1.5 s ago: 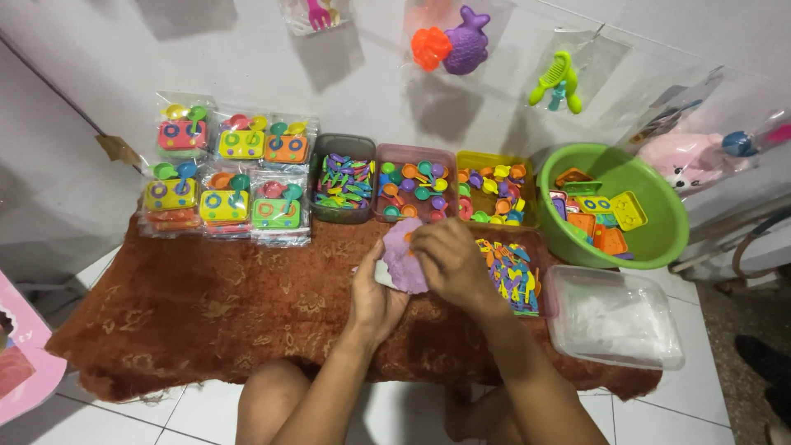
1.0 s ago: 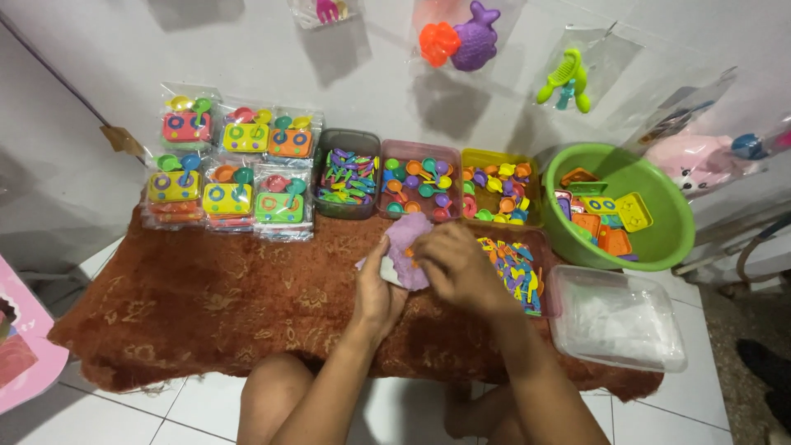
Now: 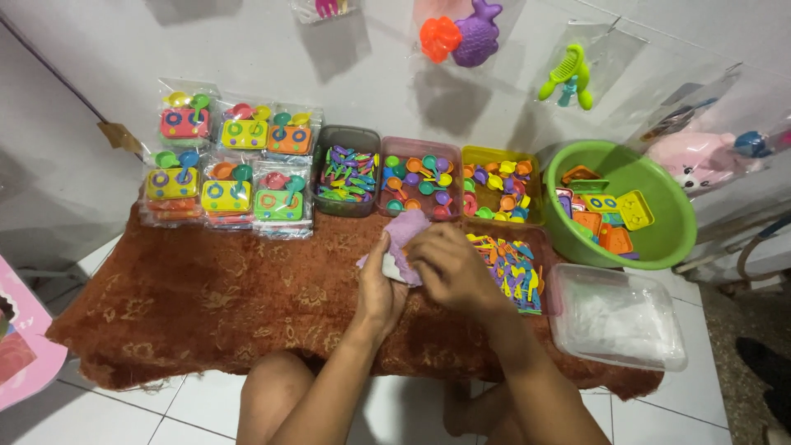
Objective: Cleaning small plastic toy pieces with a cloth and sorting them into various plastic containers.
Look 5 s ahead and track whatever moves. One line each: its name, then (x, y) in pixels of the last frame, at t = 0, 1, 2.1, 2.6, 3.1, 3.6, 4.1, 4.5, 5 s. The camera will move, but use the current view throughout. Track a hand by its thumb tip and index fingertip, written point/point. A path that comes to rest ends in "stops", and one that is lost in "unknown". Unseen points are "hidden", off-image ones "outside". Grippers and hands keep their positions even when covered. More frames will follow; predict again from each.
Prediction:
purple and white cloth: (402, 245) (406, 247) (398, 242) (401, 245) (396, 245) (359, 233) (370, 245) (334, 250) (312, 247)
small orange toy utensil: (405, 253) (419, 233) (403, 245) (419, 230) (405, 241) (436, 232) hidden hidden hidden
left hand: (382, 235)/(405, 229) (382, 235)/(404, 224) (373, 237)/(398, 226) (380, 237)/(403, 225) (377, 239)/(402, 230) (345, 223)/(350, 220) (382, 234)/(365, 233) (359, 254)/(359, 245) (323, 249)/(339, 236)
right hand: (413, 261)/(412, 265) (425, 239)/(424, 241) (410, 250)/(409, 252) (423, 239)/(423, 238) (411, 251)/(408, 251) (441, 239)/(440, 230) (394, 215)/(394, 204) (347, 176)/(341, 171) (345, 155)/(346, 153)

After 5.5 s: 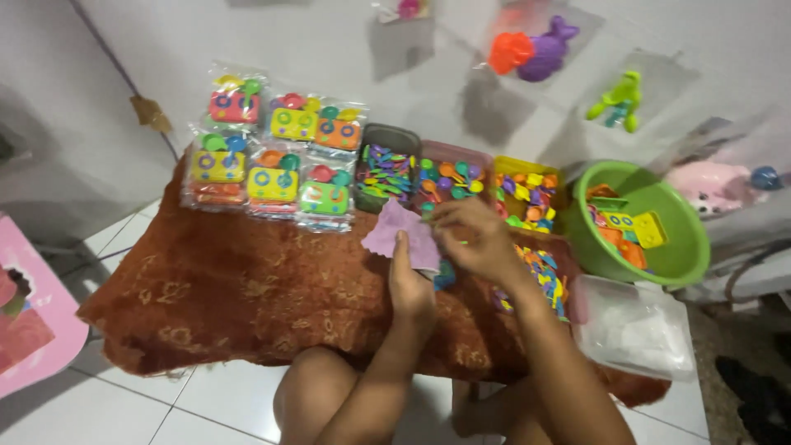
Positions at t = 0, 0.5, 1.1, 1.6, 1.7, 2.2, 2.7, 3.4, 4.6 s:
purple and white cloth: (402, 236) (435, 250) (447, 252) (445, 252) (443, 251) (449, 254) (446, 251) (444, 249) (404, 245)
small green toy utensil: (426, 218) (454, 240) (466, 234) (458, 245) (455, 243) (472, 234) (453, 248) (450, 250) (473, 267)
left hand: (398, 227)/(413, 222) (422, 235)/(441, 229) (424, 236)/(444, 230) (424, 240)/(440, 236) (423, 240)/(439, 235) (429, 239)/(445, 234) (426, 238)/(442, 234) (424, 237)/(441, 232) (392, 231)/(397, 236)
right hand: (437, 233)/(436, 228) (463, 249)/(457, 249) (480, 245)/(470, 245) (472, 256)/(460, 257) (470, 255)/(460, 255) (484, 244)/(476, 246) (468, 256)/(461, 260) (466, 259)/(458, 262) (523, 247)/(525, 246)

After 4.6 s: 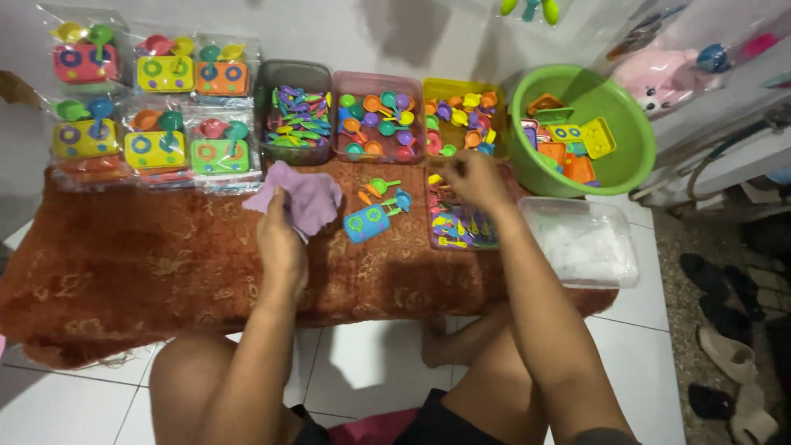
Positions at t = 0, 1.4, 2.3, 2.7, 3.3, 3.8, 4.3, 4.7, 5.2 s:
purple and white cloth: (300, 199) (316, 193) (376, 218) (378, 211) (364, 203) (360, 215) (361, 206) (367, 199) (364, 198)
purple toy utensils: hidden (481, 181) (391, 226) (375, 229) (372, 226) hidden hidden hidden hidden
left hand: (277, 186)/(293, 190) (303, 188)/(306, 193) (365, 206)/(369, 187) (359, 194)/(357, 189) (357, 200)/(342, 190) (357, 203)/(344, 196) (346, 194)/(341, 186) (363, 205)/(352, 201) (361, 200)/(349, 201)
right hand: (448, 175)/(452, 173) (496, 179)/(489, 172) (397, 200)/(397, 187) (400, 206)/(403, 196) (386, 191)/(379, 182) (370, 202)/(374, 195) (368, 201)/(371, 196) (373, 208)/(371, 186) (373, 196)/(370, 189)

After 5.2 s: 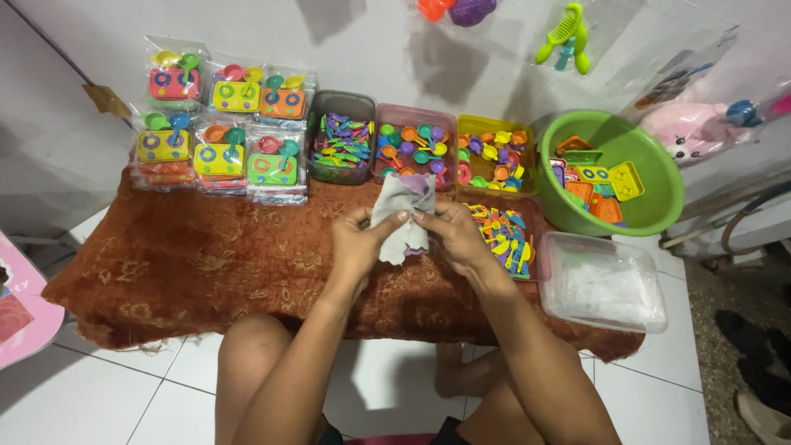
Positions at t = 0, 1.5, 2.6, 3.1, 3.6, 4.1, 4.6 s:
purple and white cloth: (404, 216) (406, 205) (405, 206) (406, 211) (409, 218) (404, 216) (368, 212)
purple toy utensils: hidden hidden hidden (416, 225) (417, 222) (417, 218) (416, 197)
left hand: (402, 217)/(390, 217) (408, 225)/(397, 216) (399, 223)/(398, 218) (393, 213)/(394, 215) (397, 221)/(402, 225) (387, 220)/(395, 219) (361, 206)/(362, 211)
right hand: (412, 215)/(410, 208) (412, 221)/(418, 203) (417, 221)/(423, 202) (424, 212)/(425, 206) (419, 214)/(430, 214) (445, 187)/(433, 183) (432, 191)/(432, 182)

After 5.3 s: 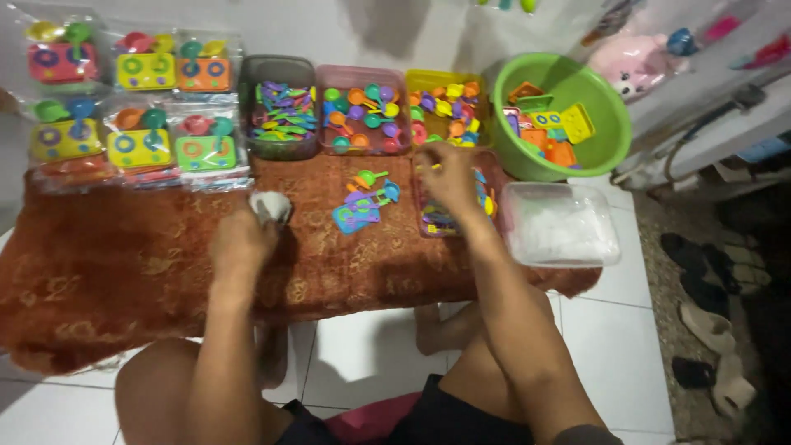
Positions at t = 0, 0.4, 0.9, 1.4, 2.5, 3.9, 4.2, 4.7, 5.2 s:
purple and white cloth: (271, 208) (276, 215) (280, 212) (280, 207) (253, 223) stops
blue toy stove: (355, 216) (355, 216) (355, 216) (355, 216) (355, 216) (333, 224) (332, 207) (366, 145) (368, 153)
clear plastic bag: hidden hidden (550, 227) (545, 223) (511, 194) (320, 171) (314, 169) (290, 177) (326, 181)
left hand: (272, 225)/(252, 215) (271, 215)/(245, 191) (291, 218)/(264, 195) (300, 216)/(278, 193) (511, 260)/(478, 179) (320, 167)/(314, 149) (299, 162)/(296, 149) (277, 152)/(274, 128) (386, 181)/(348, 125)
right hand: (424, 167)/(416, 149) (538, 187)/(544, 180) (530, 212)/(537, 204) (535, 204)/(540, 196) (504, 181)/(508, 155) (343, 222)/(323, 199) (330, 217)/(331, 150) (378, 140)/(364, 137) (372, 144)/(370, 145)

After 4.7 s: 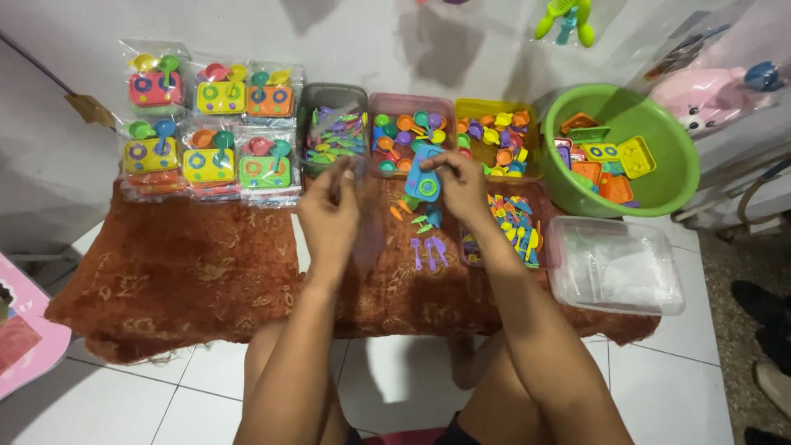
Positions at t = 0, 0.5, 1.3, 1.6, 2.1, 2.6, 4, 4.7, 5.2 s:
blue toy stove: (425, 173) (428, 181) (456, 171) (465, 158) (459, 172) (456, 183) (455, 190) (449, 198) (450, 204)
clear plastic bag: (358, 204) (390, 208) (413, 226) (421, 228) (415, 233) (415, 233) (416, 238) (421, 244) (435, 239)
left hand: (347, 180)/(347, 158) (446, 210)/(414, 157) (417, 202)/(414, 202) (419, 211)/(417, 211) (422, 213)/(421, 212) (423, 209)/(423, 207) (427, 209)/(427, 215) (434, 213)/(431, 213) (434, 211)/(433, 209)
right hand: (437, 168)/(424, 166) (433, 173)/(431, 174) (452, 171)/(457, 160) (469, 160)/(473, 133) (464, 169)/(472, 128) (465, 170)/(461, 141) (458, 177)/(453, 152) (448, 192)/(451, 167) (445, 187)/(442, 178)

